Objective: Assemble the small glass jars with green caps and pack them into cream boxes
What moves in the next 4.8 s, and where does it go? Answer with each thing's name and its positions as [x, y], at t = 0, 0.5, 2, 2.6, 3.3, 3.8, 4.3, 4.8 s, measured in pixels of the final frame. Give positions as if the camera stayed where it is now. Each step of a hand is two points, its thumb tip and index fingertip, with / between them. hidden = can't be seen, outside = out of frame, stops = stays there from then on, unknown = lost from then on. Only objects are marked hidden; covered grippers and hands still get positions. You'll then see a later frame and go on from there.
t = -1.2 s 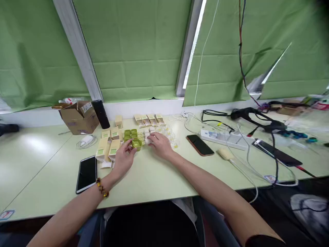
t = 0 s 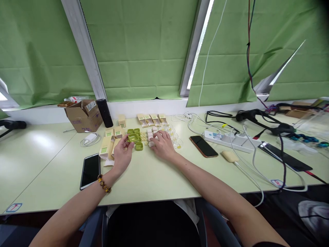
green square jar cap: [132, 139] [131, 138] [153, 141] [151, 146] [146, 150] [145, 151] [148, 146] [146, 147]
small gold cap ornament: hidden hidden [151, 140] [148, 143] [146, 146] [143, 149] [144, 146] hidden
left hand: [133, 142]/[129, 134] [132, 141]/[128, 133] [141, 149]/[141, 140] [143, 152]/[143, 151] [141, 150]/[143, 155] [144, 149]/[143, 152] [145, 148]/[146, 151] [144, 153]/[146, 143]
right hand: [152, 146]/[150, 141] [145, 148]/[143, 149] [157, 143]/[150, 137] [150, 153]/[151, 141] [152, 154]/[146, 150] [145, 155]/[143, 144] [145, 152]/[144, 141] [145, 152]/[144, 144]

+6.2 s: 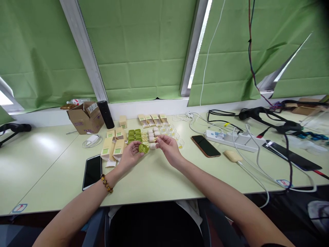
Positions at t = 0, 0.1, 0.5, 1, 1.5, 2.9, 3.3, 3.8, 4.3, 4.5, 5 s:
green square jar cap: [143, 148] [144, 149] [140, 145] [136, 141] [132, 142] [132, 148] stops
small gold cap ornament: [156, 139] [156, 140] [154, 138] [144, 143] stops
left hand: [146, 153]/[141, 144] [146, 154]/[143, 144] [143, 151]/[138, 141] [136, 146]/[133, 137] [132, 147]/[131, 138] [129, 146]/[131, 149] [128, 151]/[130, 155] [128, 152]/[131, 154] [128, 152]/[130, 155] [128, 148]/[130, 151] [112, 130]/[112, 131]
right hand: [156, 139]/[157, 140] [158, 137]/[158, 140] [154, 138]/[158, 138] [148, 142]/[146, 144] [147, 144]/[145, 145] [147, 165]/[145, 164] stops

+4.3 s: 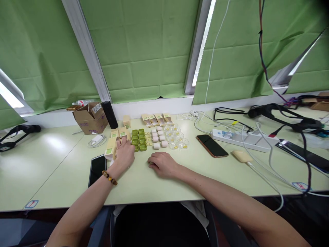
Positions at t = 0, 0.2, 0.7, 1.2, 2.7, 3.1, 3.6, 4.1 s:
cream box with green label: [126, 120] [126, 120] [126, 120] [126, 120] [141, 116] [157, 156] [157, 160] [157, 160]
left hand: [132, 152]/[134, 155] [132, 148]/[134, 151] [116, 130]/[116, 131] [112, 123]/[111, 120] [139, 121]/[142, 117] [141, 149]/[143, 144] [155, 166]/[155, 151] [154, 167]/[154, 155]
right hand: [151, 165]/[149, 164] [151, 165]/[150, 164] [152, 166]/[149, 165] [152, 166]/[148, 164] [155, 156]/[154, 156] [164, 146]/[162, 146] [163, 145]/[161, 144] [159, 145]/[158, 143]

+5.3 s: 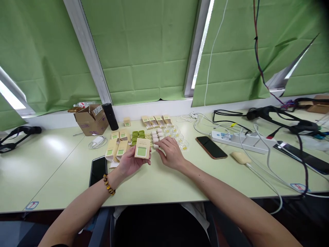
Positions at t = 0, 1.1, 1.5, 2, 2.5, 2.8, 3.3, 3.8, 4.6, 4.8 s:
cream box with green label: [142, 149] [155, 157] [150, 154] [148, 155] [150, 157] [150, 157] [149, 155] [151, 151] [146, 150] [146, 150]
left hand: [139, 146]/[147, 146] [139, 147]/[141, 143] [154, 163]/[149, 148] [152, 161]/[150, 150] [151, 162]/[153, 153] [151, 162]/[153, 155] [149, 160]/[148, 150] [148, 156]/[147, 148] [144, 155]/[146, 140] [146, 156]/[147, 141]
right hand: [159, 149]/[155, 145] [159, 160]/[157, 149] [154, 159]/[151, 147] [156, 154]/[153, 142] [155, 158]/[152, 144] [155, 159]/[152, 144] [158, 152]/[157, 139] [164, 144]/[162, 135] [157, 159]/[151, 162] [155, 156]/[152, 158]

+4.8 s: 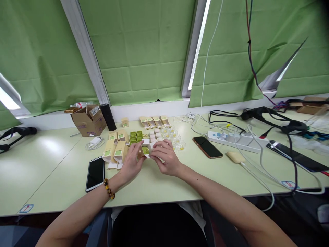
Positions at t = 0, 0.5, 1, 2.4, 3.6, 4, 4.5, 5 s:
cream box with green label: [144, 150] [147, 152] [143, 143] [147, 146] [149, 142] [149, 142] [148, 145] [150, 145]
glass jar with green cap: [145, 150] [150, 149] [155, 147] [154, 162] stops
left hand: [143, 156]/[144, 141] [145, 157]/[151, 145] [135, 149]/[139, 136] [139, 146]/[140, 138] [147, 160]/[144, 141] [146, 155]/[144, 142] [148, 155]/[146, 144] [146, 156]/[147, 145]
right hand: [153, 156]/[150, 158] [151, 152]/[152, 154] [156, 143]/[160, 145] [152, 151]/[147, 147] [152, 147]/[152, 142] stops

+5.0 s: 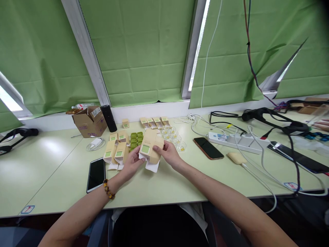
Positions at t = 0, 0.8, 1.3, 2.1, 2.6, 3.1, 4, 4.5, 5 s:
cream box with green label: [151, 146] [139, 142] [127, 144] [133, 120] [135, 122] [137, 124] stops
glass jar with green cap: [155, 163] [155, 163] [155, 163] [155, 163] [155, 163] [155, 163] [155, 163] [155, 162] [149, 160]
left hand: [147, 157]/[147, 146] [136, 145]/[138, 149] [132, 144]/[135, 147] [128, 117]/[130, 123] [135, 120]/[132, 120] [136, 122]/[133, 121] [140, 122]/[139, 118] [153, 160]/[155, 156] [148, 157]/[149, 159]
right hand: [152, 148]/[153, 144] [164, 139]/[157, 144] [160, 143]/[155, 147] [159, 145]/[155, 148] [158, 144]/[154, 147] [158, 145]/[153, 148] [160, 143]/[159, 142] [158, 170]/[155, 159] [149, 169]/[148, 154]

